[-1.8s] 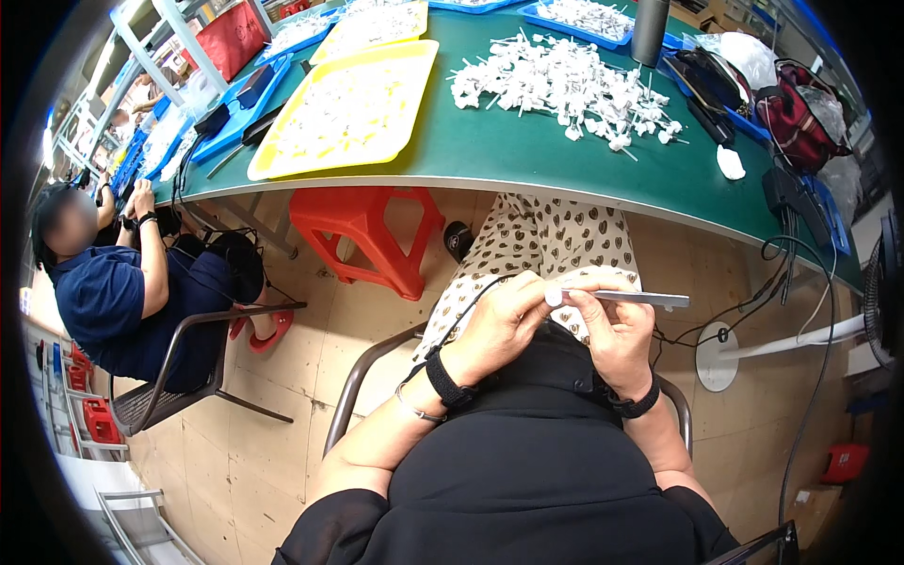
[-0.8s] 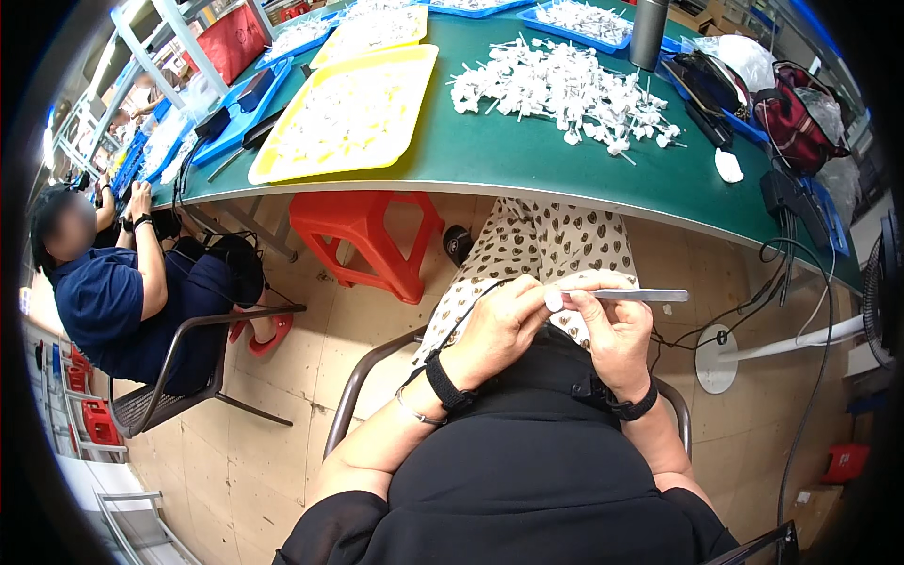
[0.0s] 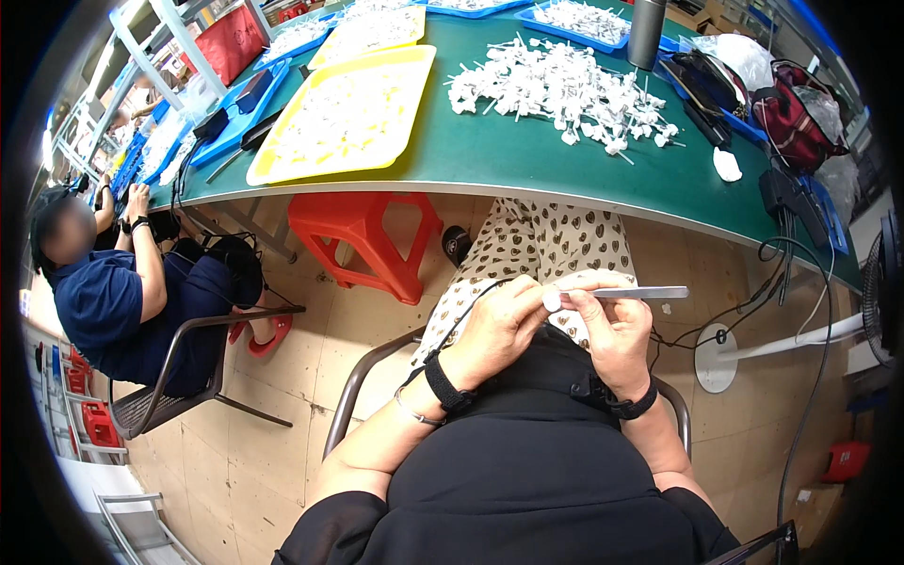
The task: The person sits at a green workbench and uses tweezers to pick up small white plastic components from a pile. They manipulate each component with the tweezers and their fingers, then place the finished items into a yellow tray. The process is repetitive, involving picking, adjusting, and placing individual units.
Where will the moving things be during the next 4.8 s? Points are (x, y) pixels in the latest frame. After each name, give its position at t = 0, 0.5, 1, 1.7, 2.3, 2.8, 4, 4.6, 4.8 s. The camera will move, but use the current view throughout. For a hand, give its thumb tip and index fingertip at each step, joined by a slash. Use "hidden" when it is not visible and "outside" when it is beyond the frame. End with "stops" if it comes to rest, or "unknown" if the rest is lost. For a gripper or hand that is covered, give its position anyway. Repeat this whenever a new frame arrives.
metal tweezers: (629, 292) (623, 302) (632, 296) (626, 298) (626, 301) (624, 299) (614, 319) stops
left hand: (552, 307)/(553, 301) (551, 307)/(557, 296) (551, 306)/(555, 300) (553, 307)/(554, 301) (549, 315)/(562, 298) (549, 313)/(556, 301) (548, 316)/(552, 310) (548, 304)/(558, 289) (544, 301)/(558, 279)
right hand: (573, 290)/(566, 289) (565, 300)/(566, 294) (575, 294)/(574, 287) (566, 297)/(566, 291) (562, 304)/(566, 299) (562, 301)/(565, 297) (558, 315)/(559, 305) (565, 303)/(568, 294) (561, 306)/(563, 296)

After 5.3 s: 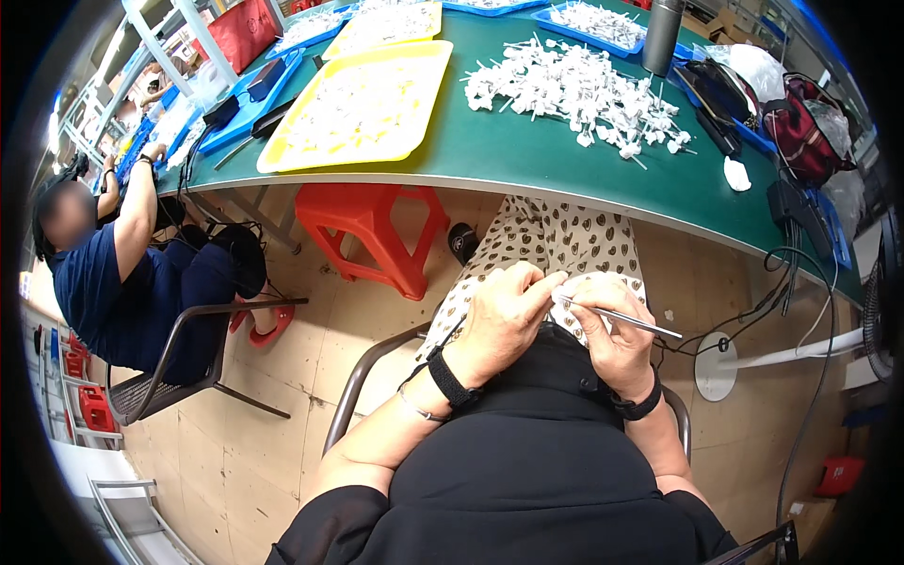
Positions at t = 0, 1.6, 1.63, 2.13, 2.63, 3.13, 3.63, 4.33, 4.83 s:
metal tweezers: (623, 318) (634, 294) (634, 294) (634, 295) (631, 299) (632, 300) (631, 299) (615, 319) (639, 293)
left hand: (547, 298)/(566, 273) (556, 307)/(563, 297) (556, 307)/(563, 296) (556, 305)/(558, 298) (552, 304)/(555, 297) (552, 304)/(554, 296) (554, 306)/(556, 298) (550, 303)/(557, 290) (545, 300)/(564, 280)
right hand: (570, 307)/(574, 296) (584, 292)/(578, 286) (584, 292)/(578, 286) (582, 292)/(576, 288) (575, 296)/(574, 287) (577, 294)/(575, 290) (574, 296)/(574, 291) (562, 301)/(564, 290) (588, 292)/(593, 274)

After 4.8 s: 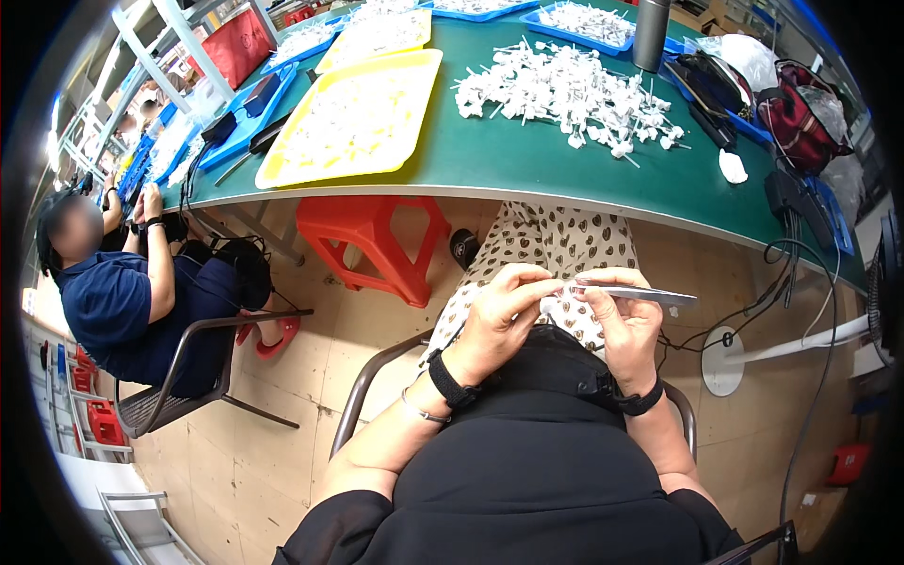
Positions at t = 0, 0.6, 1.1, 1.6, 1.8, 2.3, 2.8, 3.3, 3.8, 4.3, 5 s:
white plastic component with stem: (565, 291) (544, 295) (543, 292) (540, 286) (529, 267) (532, 218) (534, 174) (534, 134) (554, 288) (553, 295) (558, 300)
left hand: (543, 303)/(561, 283) (545, 297)/(553, 284) (548, 297)/(554, 283) (547, 297)/(552, 284) (534, 275)/(540, 263) (457, 95)/(433, 59) (550, 135)/(553, 132) (533, 145)/(529, 145) (557, 298)/(562, 291) (566, 305)/(561, 304) (565, 305)/(566, 302)
right hand: (585, 294)/(589, 275) (581, 294)/(586, 277) (582, 293)/(584, 279) (578, 294)/(583, 278) (581, 292)/(585, 277) (574, 292)/(579, 280) (578, 290)/(581, 280) (603, 280)/(601, 268) (590, 291)/(591, 275) (575, 299)/(574, 289) (571, 298)/(574, 290)

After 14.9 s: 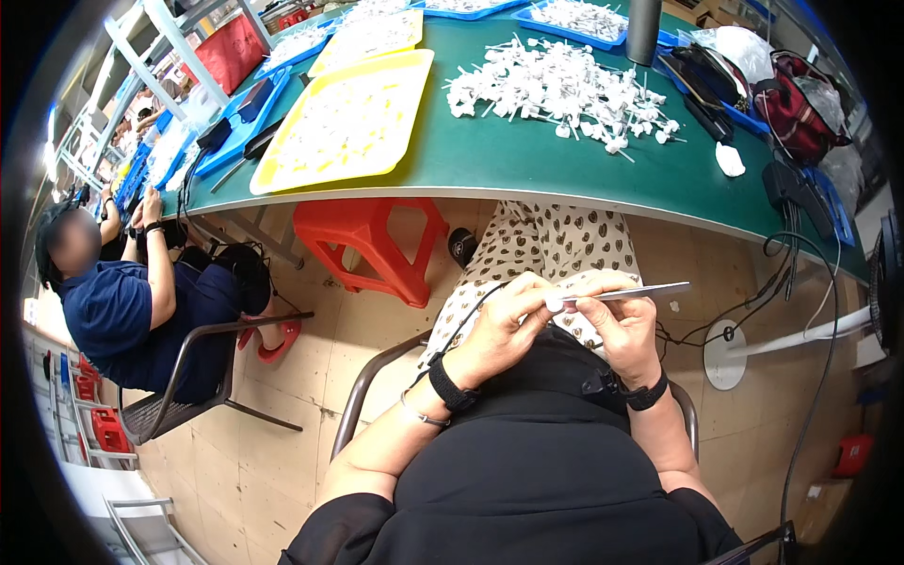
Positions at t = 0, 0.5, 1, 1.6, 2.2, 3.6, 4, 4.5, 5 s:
metal tweezers: (630, 292) (628, 297) (596, 369) (623, 309) (597, 370) (621, 299) stops
left hand: (556, 307)/(564, 300) (558, 306)/(562, 302) (556, 310)/(558, 312) (558, 314)/(562, 311) (554, 322)/(562, 321) (551, 303)/(559, 296) stops
right hand: (576, 302)/(571, 294) (572, 304)/(568, 294) (565, 320)/(557, 313) (563, 310)/(566, 295) (563, 330)/(554, 316) (568, 299)/(566, 289) stops

